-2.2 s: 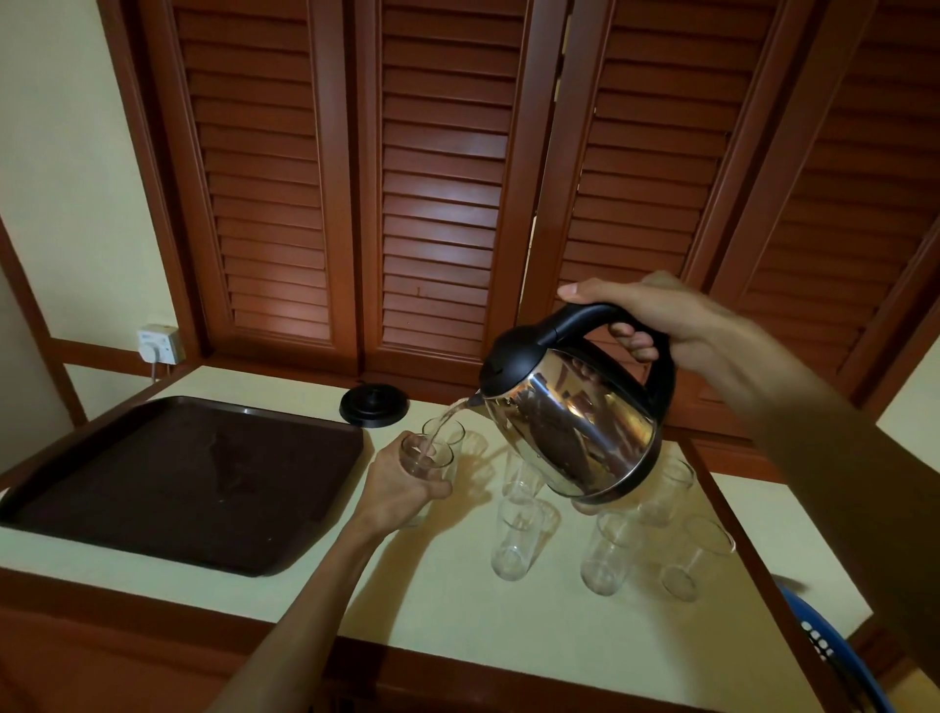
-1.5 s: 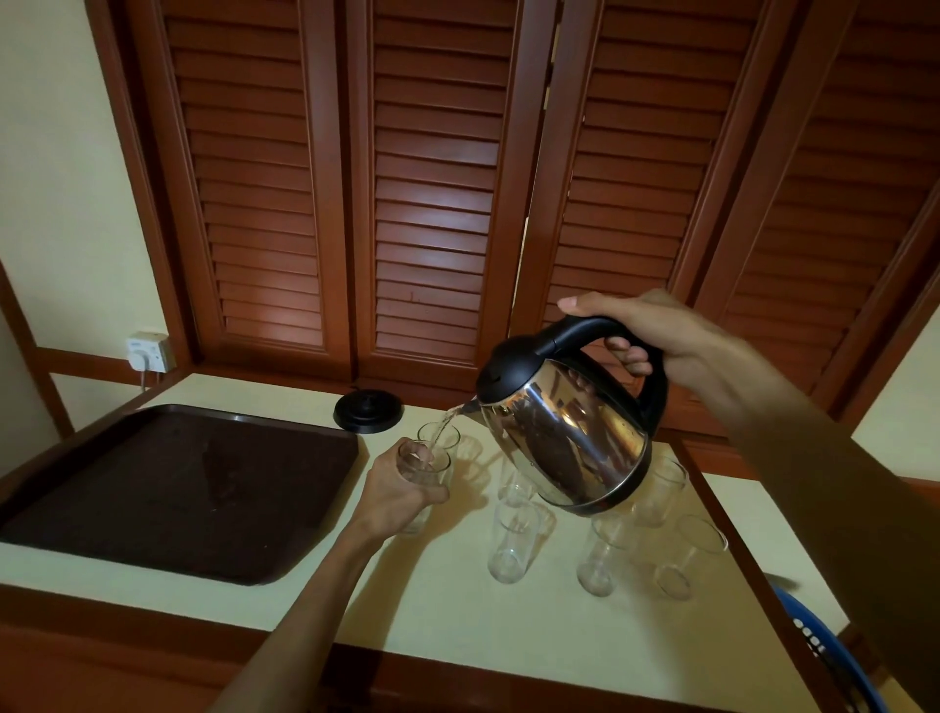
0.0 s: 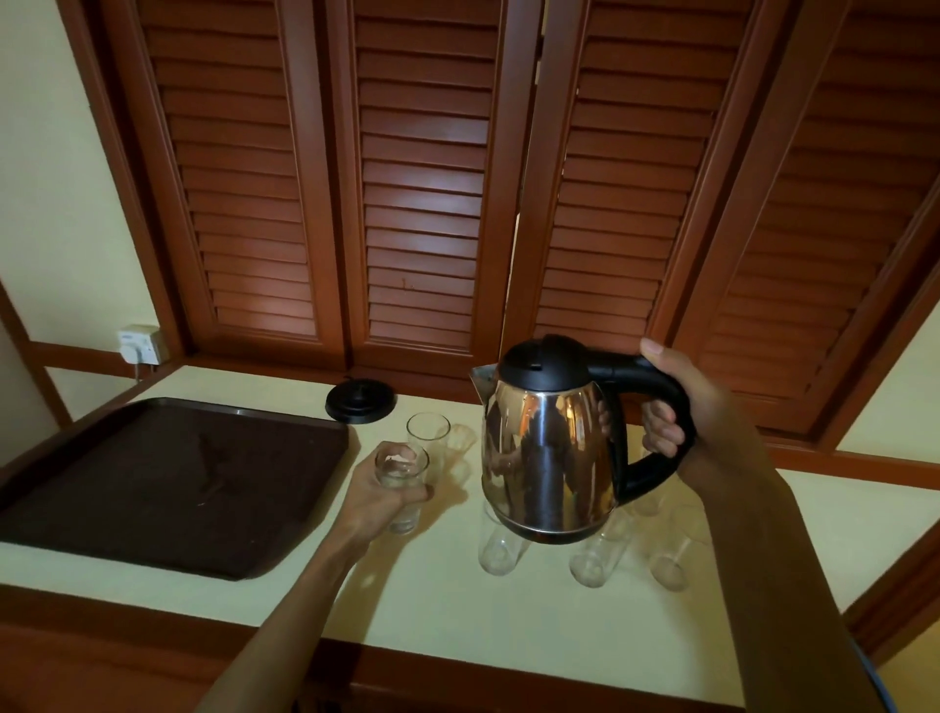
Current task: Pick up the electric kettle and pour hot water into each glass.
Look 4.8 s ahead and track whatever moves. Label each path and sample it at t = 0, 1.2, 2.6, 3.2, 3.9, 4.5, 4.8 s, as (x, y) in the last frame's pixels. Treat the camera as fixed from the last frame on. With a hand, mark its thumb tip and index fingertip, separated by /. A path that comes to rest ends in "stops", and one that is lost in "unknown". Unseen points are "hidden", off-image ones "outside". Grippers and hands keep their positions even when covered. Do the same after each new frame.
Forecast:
steel electric kettle: (549, 444) (633, 468) (687, 491) (708, 481) (703, 478) (671, 483) (670, 470)
wide clear drinking glass: (402, 485) (405, 511) stops
clear drinking glass: (501, 545) (501, 545) (494, 506) (493, 526) (500, 534) (520, 471) (528, 447)
left hand: (431, 502)/(413, 467) (472, 483)/(431, 438) (516, 526)/(498, 504) (522, 543)/(501, 519) (526, 548)/(510, 527) (544, 477)/(529, 452) (562, 448)/(539, 423)
right hand: (646, 342)/(651, 402) (731, 362)/(687, 384) (643, 355)/(689, 390) (669, 345)/(699, 374) (670, 341)/(696, 372) (734, 360)/(718, 396) (765, 367)/(748, 404)

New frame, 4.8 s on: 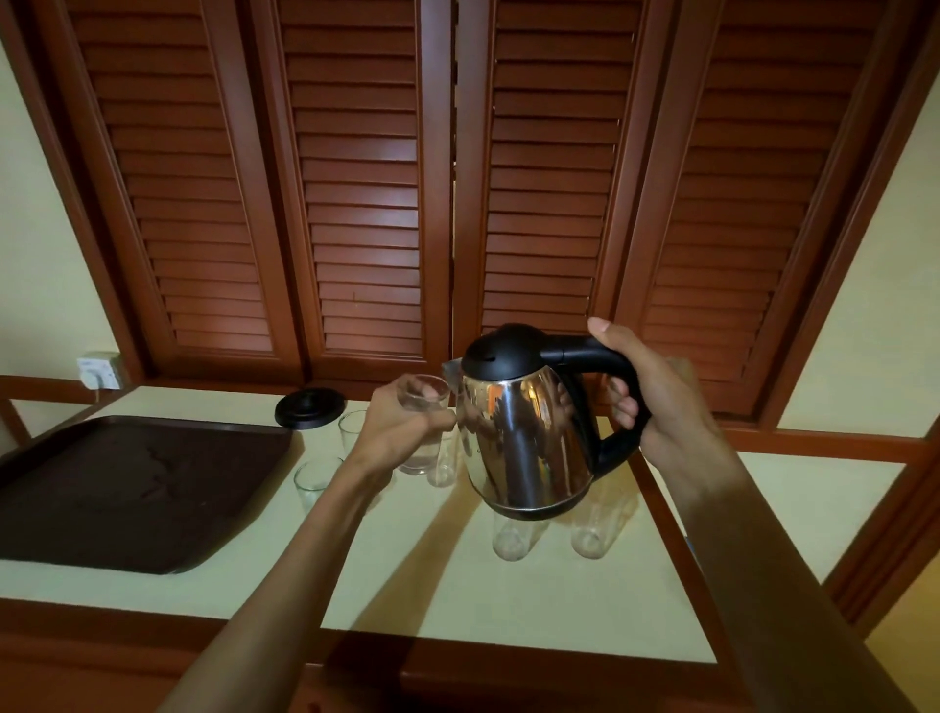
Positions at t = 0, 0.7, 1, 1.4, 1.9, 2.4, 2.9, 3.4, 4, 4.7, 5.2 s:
steel electric kettle: (526, 426) (550, 442) (554, 442) (563, 450) (586, 458) (606, 469) (607, 449) (611, 433) (631, 428) (633, 437) (611, 460)
clear drinking glass: (421, 423) (413, 494) stops
clear drinking glass: (513, 537) (513, 537) (513, 537) (513, 537) (513, 517) (490, 494) (479, 485) (472, 493) (470, 509) (469, 518) (480, 493)
left hand: (458, 424)/(435, 402) (444, 489)/(424, 475) (438, 503)/(423, 485) (449, 485)/(412, 445) (552, 532)/(508, 469) (501, 514)/(494, 494) (495, 502)/(485, 485) (487, 509)/(483, 489) (487, 528)/(478, 507) (491, 532)/(479, 516) (503, 503)/(491, 484)
right hand: (593, 327)/(591, 363) (630, 345)/(619, 372) (632, 342)/(625, 369) (641, 351)/(633, 377) (662, 359)/(656, 384) (641, 357)/(665, 403) (585, 323)/(633, 366) (567, 315)/(622, 345) (584, 304)/(641, 335) (587, 305)/(643, 338) (624, 327)/(646, 371)

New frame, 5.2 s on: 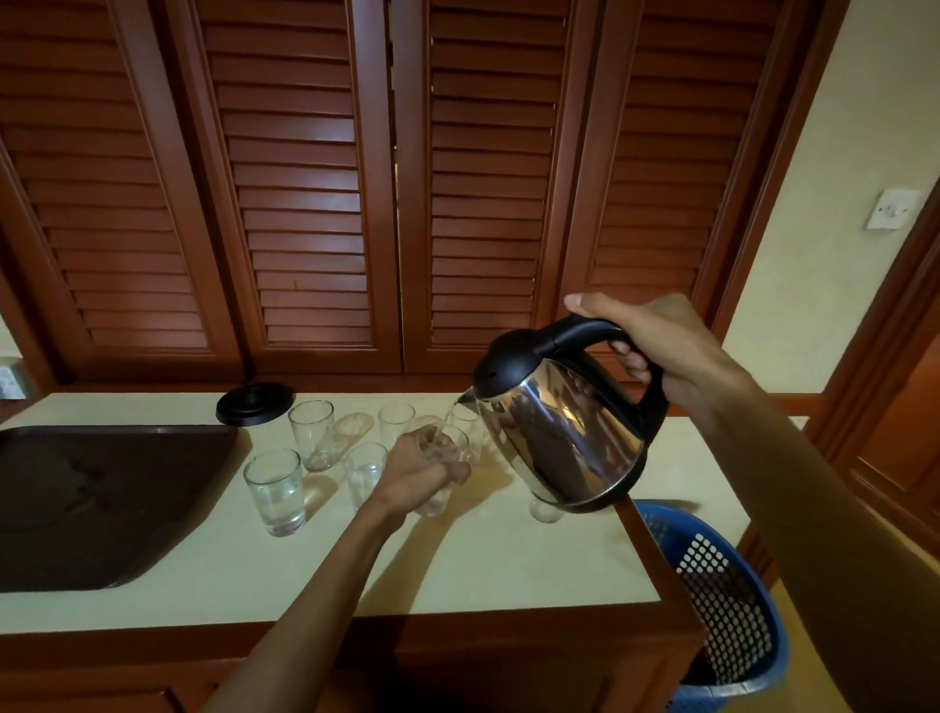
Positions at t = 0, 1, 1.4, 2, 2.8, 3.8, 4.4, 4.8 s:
steel electric kettle: (561, 423) (541, 402) (570, 387) (637, 391) (678, 413) (691, 371) (699, 381) (690, 386)
clear drinking glass: (439, 469) (450, 472) (456, 479) (497, 463) stops
clear drinking glass: (546, 509) (546, 509) (546, 509) (546, 509) (531, 471) (515, 491) (524, 501) (534, 480)
left hand: (463, 477)/(450, 461) (471, 481)/(456, 463) (483, 485)/(466, 466) (590, 479)/(552, 421) (558, 487)/(540, 462) (543, 499)/(525, 481) (554, 510)/(529, 490) (562, 484)/(539, 464)
right hand: (568, 297)/(589, 338) (628, 332)/(619, 359) (639, 311)/(628, 341) (682, 313)/(684, 343) (646, 330)/(663, 363) (634, 283)/(662, 299) (639, 295)/(679, 308) (640, 291)/(681, 313)

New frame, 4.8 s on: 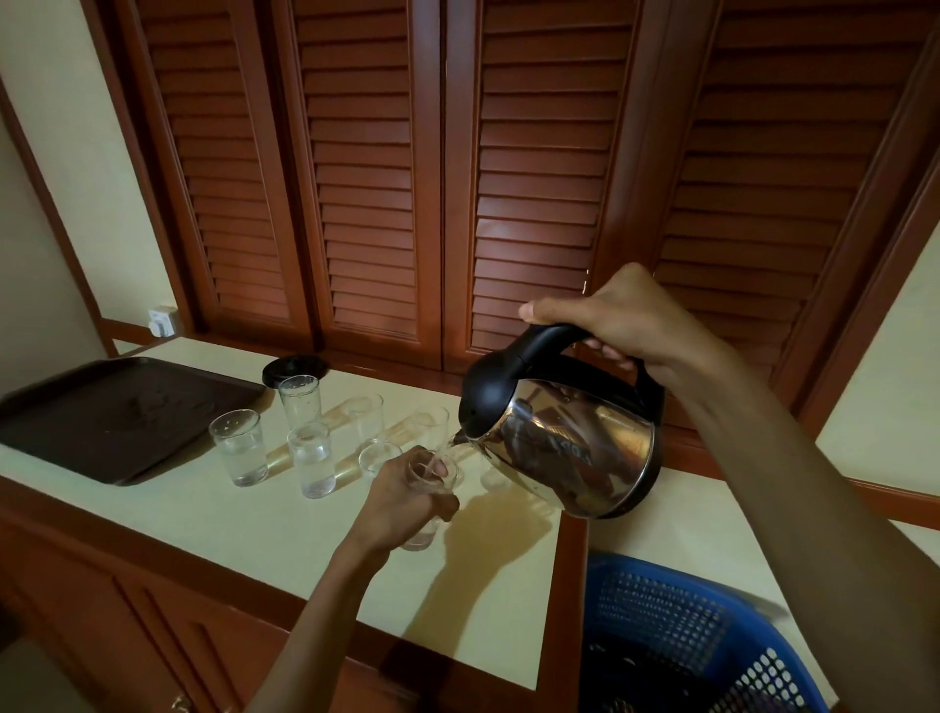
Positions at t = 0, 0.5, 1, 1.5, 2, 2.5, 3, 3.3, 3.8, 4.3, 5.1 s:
steel electric kettle: (564, 435) (558, 424) (542, 455) (549, 463) (564, 442) (573, 433) (557, 405) (543, 382) (548, 360) (553, 341) (563, 333)
clear drinking glass: (426, 500) (438, 438) (445, 473) (461, 511) stops
clear drinking glass: (495, 462) (495, 462) (495, 462) (495, 462) (495, 462) (498, 445) (445, 392) (431, 403) (450, 415) (442, 427) (442, 430)
left hand: (452, 513)/(443, 485) (460, 446)/(457, 422) (470, 484)/(461, 454) (483, 529)/(475, 496) (495, 426)/(485, 404) (509, 461)/(497, 429) (465, 372)/(460, 371) (456, 410)/(440, 388) (477, 429)/(464, 398) (468, 441)/(456, 413) (462, 447)/(451, 421)
right hand: (516, 307)/(573, 341) (615, 306)/(619, 350) (643, 377)/(633, 407) (633, 391)/(624, 418) (639, 375)/(641, 412) (651, 373)/(645, 403) (641, 334)/(624, 357) (608, 289)/(595, 329) (496, 269)/(545, 287) (486, 249)/(552, 264) (493, 235)/(559, 252)

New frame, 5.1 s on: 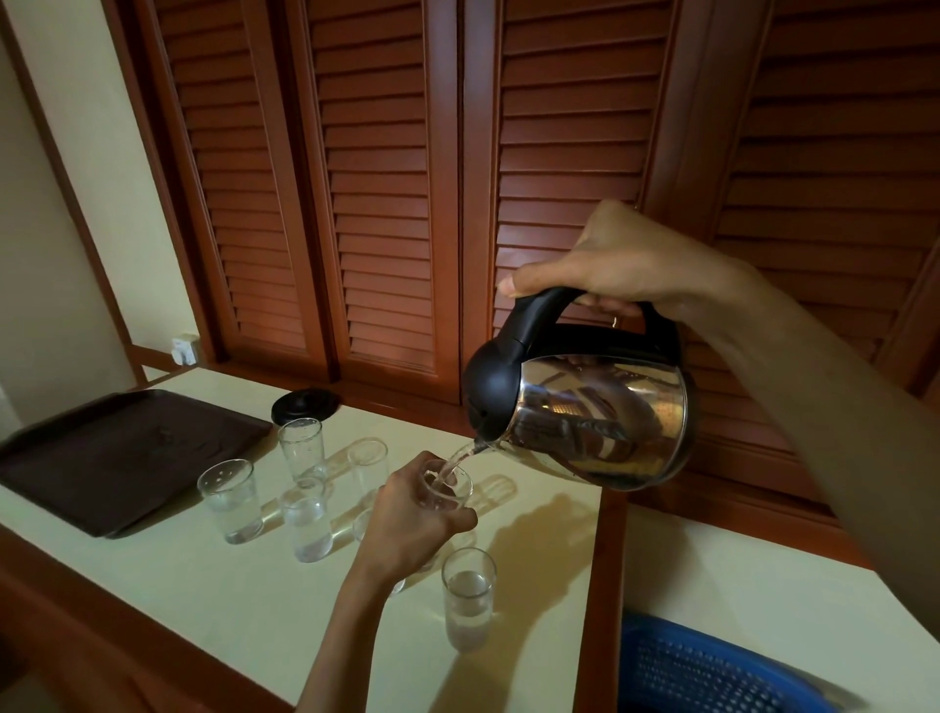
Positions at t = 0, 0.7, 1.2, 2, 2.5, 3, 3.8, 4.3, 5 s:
steel electric kettle: (585, 412) (582, 433) (571, 459) (591, 480) (581, 480) (582, 487) (582, 494) (583, 450) (576, 424)
clear drinking glass: (444, 503) (444, 501) (461, 463) (505, 526) (508, 523) (501, 528) stops
clear drinking glass: (449, 496) (449, 496) (449, 496) (449, 496) (449, 496) (449, 489) (426, 447) (473, 472) (472, 514)
left hand: (466, 525)/(454, 492) (475, 518)/(464, 483) (501, 457)/(482, 434) (536, 538)/(513, 499) (528, 543)/(508, 485) (455, 510)/(439, 455) (440, 425)/(421, 415) (478, 486)/(468, 454) (482, 512)/(476, 481)
right hand: (496, 287)/(578, 310) (521, 302)/(591, 330) (655, 349)/(642, 378) (691, 413)/(680, 449) (673, 418)/(674, 465) (676, 421)/(674, 466) (679, 420)/(671, 460) (604, 330)/(640, 390) (496, 310)/(568, 322)

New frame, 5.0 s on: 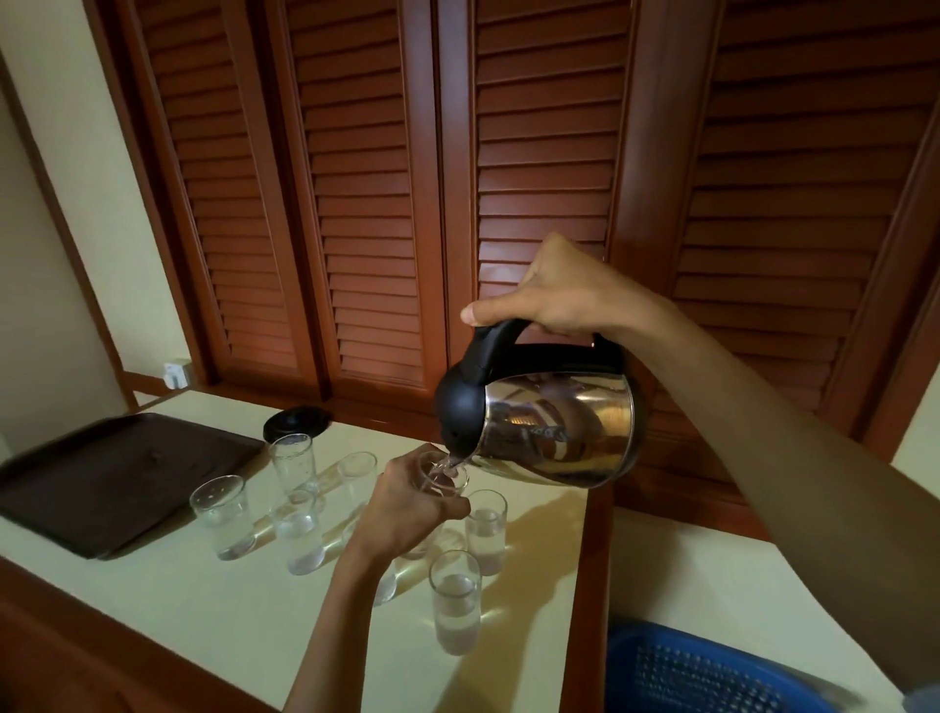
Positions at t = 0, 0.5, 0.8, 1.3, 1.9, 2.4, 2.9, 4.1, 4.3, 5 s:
steel electric kettle: (543, 419) (539, 407) (537, 406) (538, 406) (528, 406) (517, 391) (509, 468) (445, 459) (411, 444) (295, 440)
clear drinking glass: (436, 492) (431, 503) (425, 504) (423, 509) (414, 473) (402, 383) (411, 456) (405, 468) (408, 488) hidden
left hand: (464, 511)/(458, 483) (459, 513)/(451, 488) (453, 513)/(448, 487) (446, 518)/(442, 492) (444, 478)/(434, 454) (431, 381)/(429, 354) (442, 456)/(437, 429) (420, 479)/(413, 451) (392, 451)/(379, 432) (366, 490)/(371, 467)
right hand: (466, 317)/(532, 325) (453, 305)/(523, 315) (455, 300)/(517, 305) (457, 305)/(521, 305) (486, 278)/(535, 308) (606, 268)/(595, 304) (618, 375)/(600, 396) (532, 388)/(532, 443) (499, 377)/(498, 415) (358, 382)/(373, 436)

